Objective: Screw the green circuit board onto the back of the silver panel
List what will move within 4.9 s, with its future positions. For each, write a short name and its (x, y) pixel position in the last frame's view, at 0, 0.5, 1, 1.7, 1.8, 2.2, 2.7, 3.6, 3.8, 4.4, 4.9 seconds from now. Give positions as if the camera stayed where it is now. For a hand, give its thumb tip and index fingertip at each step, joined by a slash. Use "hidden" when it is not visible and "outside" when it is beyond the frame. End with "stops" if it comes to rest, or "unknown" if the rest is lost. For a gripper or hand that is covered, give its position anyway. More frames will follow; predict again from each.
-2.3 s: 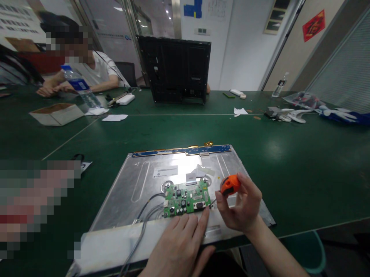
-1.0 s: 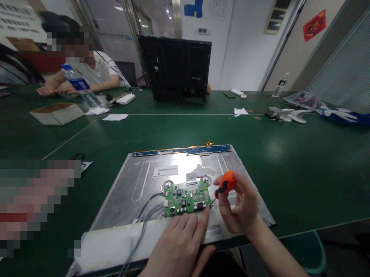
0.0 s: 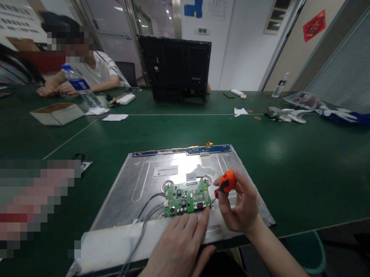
orange and black screwdriver: (225, 184) (226, 186) (223, 185) (223, 185) (223, 185) (221, 187) (226, 184) (222, 179) (221, 176) (219, 177) (218, 180)
right hand: (220, 197)/(233, 175) (216, 195)/(236, 177) (219, 196)/(234, 175) (224, 196)/(231, 176) (224, 194)/(229, 175) (211, 192)/(211, 178) (213, 188)/(218, 177) (212, 187)/(213, 169) (218, 184)/(216, 158) (219, 185)/(215, 165) (221, 184)/(213, 169)

